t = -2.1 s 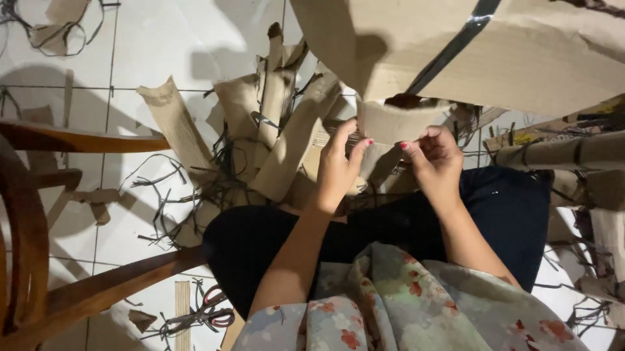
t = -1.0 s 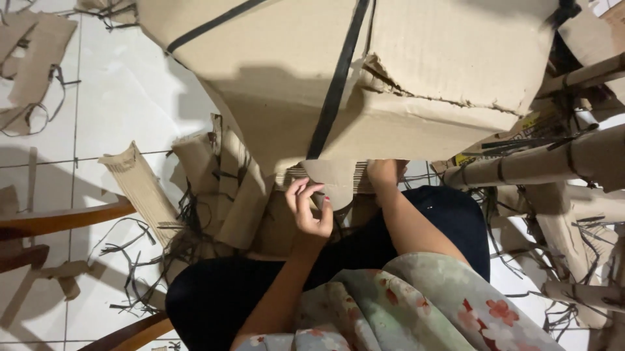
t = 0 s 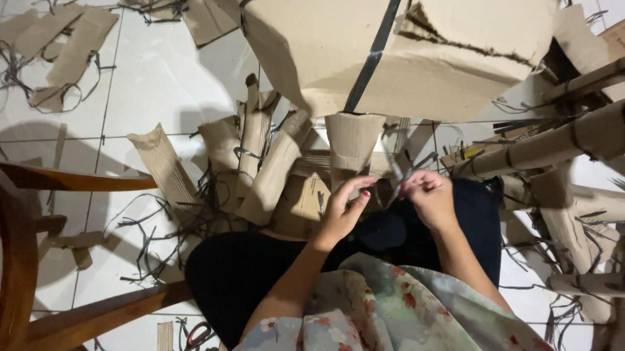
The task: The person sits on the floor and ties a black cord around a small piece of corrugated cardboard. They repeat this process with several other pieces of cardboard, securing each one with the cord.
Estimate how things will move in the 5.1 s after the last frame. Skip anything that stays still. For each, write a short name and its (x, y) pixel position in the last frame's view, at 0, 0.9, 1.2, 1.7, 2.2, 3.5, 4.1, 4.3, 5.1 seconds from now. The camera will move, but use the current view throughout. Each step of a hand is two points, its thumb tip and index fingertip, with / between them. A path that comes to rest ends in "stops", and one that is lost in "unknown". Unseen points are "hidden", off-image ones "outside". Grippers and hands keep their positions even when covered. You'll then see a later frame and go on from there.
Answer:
black cord: (394, 166) (321, 164) (340, 178) (387, 161) (386, 128) hidden (322, 120) (335, 125) (368, 134)
left hand: (368, 192)/(374, 179) (326, 173)/(335, 171) (314, 168)/(325, 168) (320, 170)/(329, 170) (332, 161)/(330, 153) (333, 111)/(320, 101) (313, 124)/(318, 121) (329, 131)/(335, 129) (357, 133)/(351, 129)
right hand: (403, 184)/(403, 181) (336, 186)/(336, 177) (364, 182)/(362, 177) (434, 171)/(438, 172) (403, 138)/(403, 136) (354, 130)/(366, 135) (354, 124)/(367, 124) (351, 125)/(368, 124) (385, 143)/(388, 144)

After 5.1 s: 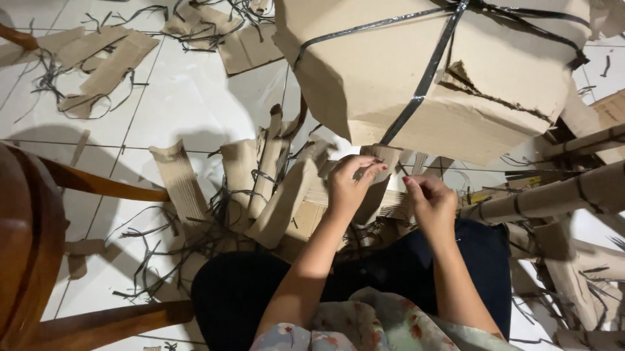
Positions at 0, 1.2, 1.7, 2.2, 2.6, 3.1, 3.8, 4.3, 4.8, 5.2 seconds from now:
black cord: (391, 170) (369, 160) (377, 164) (379, 168) (378, 171) (377, 165) (377, 165) (378, 161) (382, 166) (386, 166)
left hand: (382, 167)/(377, 163) (372, 172)/(371, 177) (374, 162)/(377, 160) (376, 170)/(364, 160) (372, 171)/(374, 171) (356, 168)/(357, 176) (373, 159)/(372, 165) (354, 157)/(359, 158) (372, 167)/(367, 162) (375, 164)/(379, 169)
right hand: (405, 180)/(407, 181) (374, 180)/(378, 170) (394, 170)/(384, 170) (390, 174)/(383, 173) (387, 172)/(383, 173) (394, 169)/(392, 172) (396, 169)/(395, 175) (397, 172)/(398, 176) (390, 170)/(393, 173) (390, 170)/(394, 173)

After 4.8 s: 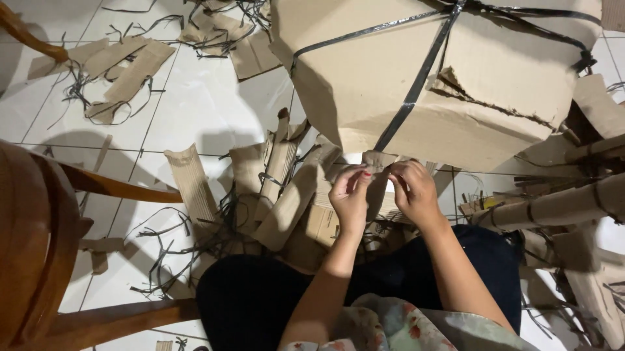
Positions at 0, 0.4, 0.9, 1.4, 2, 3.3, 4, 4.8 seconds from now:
left hand: (370, 170)/(364, 166) (372, 167)/(376, 173) (370, 168)/(376, 171) (381, 168)/(380, 169) (381, 175)/(366, 161) (378, 173)/(359, 160) (319, 158)/(318, 165) (337, 225)/(336, 217)
right hand: (387, 174)/(390, 176) (386, 174)/(391, 177) (374, 169)/(378, 172) (384, 173)/(386, 177) (393, 169)/(385, 171) (379, 171)/(382, 171) (391, 167)/(403, 171) (339, 236)/(342, 237)

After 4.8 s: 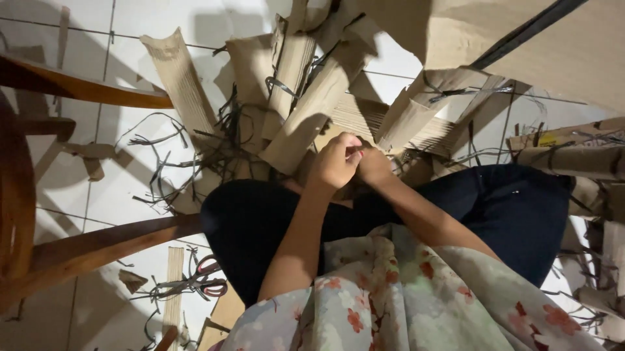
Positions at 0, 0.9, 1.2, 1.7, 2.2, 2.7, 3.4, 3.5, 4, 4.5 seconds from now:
black cord: hidden (363, 164) (365, 167) (370, 169) (416, 151) (434, 114) (387, 96) (387, 102) (417, 136) (423, 130)
left hand: (360, 153)/(359, 143) (358, 172)/(355, 162) (361, 174)/(357, 164) (363, 167)/(360, 164) (394, 154)/(398, 152) (380, 131)/(384, 122) (372, 90)/(375, 86) (371, 96)/(366, 94) (415, 127)/(416, 124) (411, 127)/(420, 133)
right hand: (357, 160)/(359, 161) (376, 159)/(376, 154) (381, 165)/(388, 163) (374, 167)/(371, 156) (433, 152)/(432, 148) (484, 98)/(486, 104) (440, 107)/(441, 109) (435, 108)/(437, 106) (420, 148)/(417, 145) (410, 147)/(406, 145)

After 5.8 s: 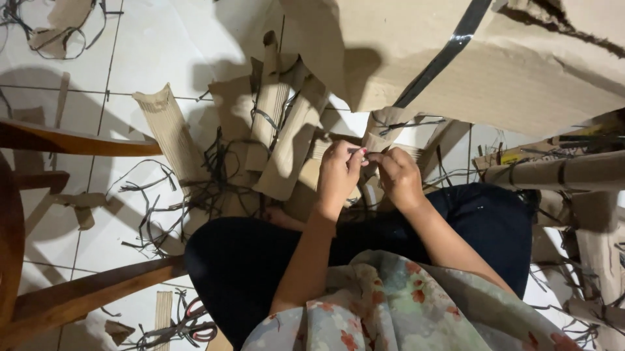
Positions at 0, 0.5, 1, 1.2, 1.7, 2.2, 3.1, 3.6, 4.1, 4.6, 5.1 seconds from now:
left hand: (367, 152)/(362, 152) (367, 158)/(369, 158) (355, 148)/(356, 153) (354, 141)/(353, 145) (356, 142)/(349, 136) (368, 150)/(368, 153) (366, 152)/(364, 149) (363, 158)/(357, 146) (363, 157)/(344, 145) (362, 159)/(349, 143) (358, 149)/(346, 150)
right hand: (377, 158)/(374, 158) (372, 165)/(374, 166) (365, 170)/(369, 170) (369, 170)/(371, 176) (376, 171)/(381, 172) (373, 173)/(377, 175) (368, 156)/(364, 158) (375, 157)/(369, 154) (374, 157)/(368, 156) (366, 158)/(367, 158) (374, 155)/(381, 157)

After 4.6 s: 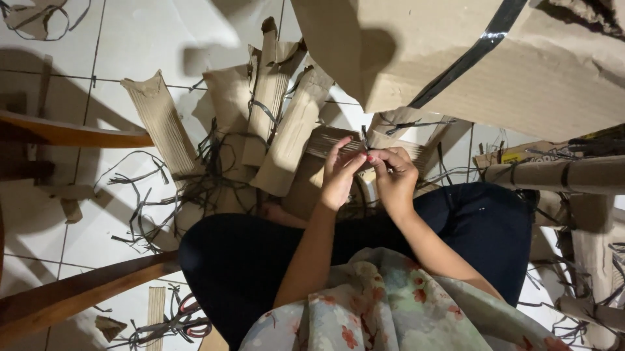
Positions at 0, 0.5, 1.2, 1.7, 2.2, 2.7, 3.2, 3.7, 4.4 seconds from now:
black cord: hidden hidden hidden (334, 179) (354, 183) (358, 169) (413, 176) (389, 139) (355, 139)
left hand: (363, 155)/(349, 138) (360, 146)/(347, 146) (327, 162)/(326, 152) (328, 182)/(330, 174) (351, 183)/(352, 188) (323, 146)/(332, 142) (339, 164)/(350, 164) (342, 149)/(336, 129) (352, 150)/(358, 142)
right hand: (368, 155)/(369, 156) (376, 152)/(383, 155) (367, 191)/(369, 191) (332, 186)/(338, 187) (357, 172)/(351, 178) (381, 173)/(375, 172) (454, 159)/(454, 160) (425, 135)/(424, 130) (399, 147)/(403, 152)

